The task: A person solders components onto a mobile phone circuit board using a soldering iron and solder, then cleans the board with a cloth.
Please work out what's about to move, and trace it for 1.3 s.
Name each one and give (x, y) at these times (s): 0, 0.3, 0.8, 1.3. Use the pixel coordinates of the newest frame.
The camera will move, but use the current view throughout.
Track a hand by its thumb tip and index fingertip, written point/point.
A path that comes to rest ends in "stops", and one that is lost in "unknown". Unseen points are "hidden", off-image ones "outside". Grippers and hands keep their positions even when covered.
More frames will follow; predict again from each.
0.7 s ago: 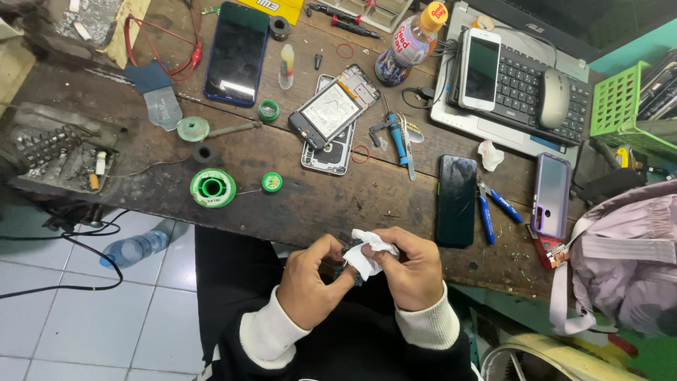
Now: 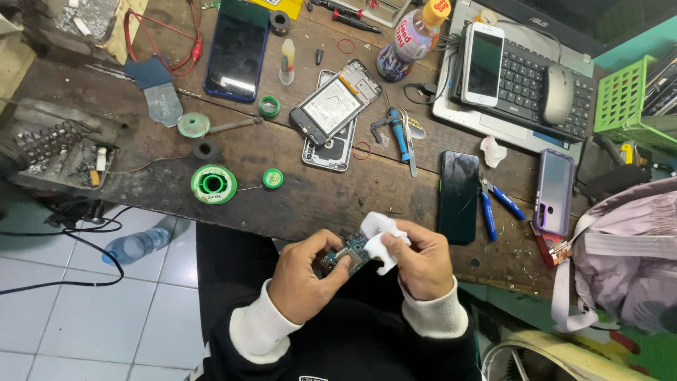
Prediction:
white cleaning cloth: (383, 239) (367, 253) (411, 229) (370, 257)
right hand: (384, 242)/(381, 231) (363, 253)/(364, 242) (413, 235)/(414, 219) (375, 274)/(364, 257)

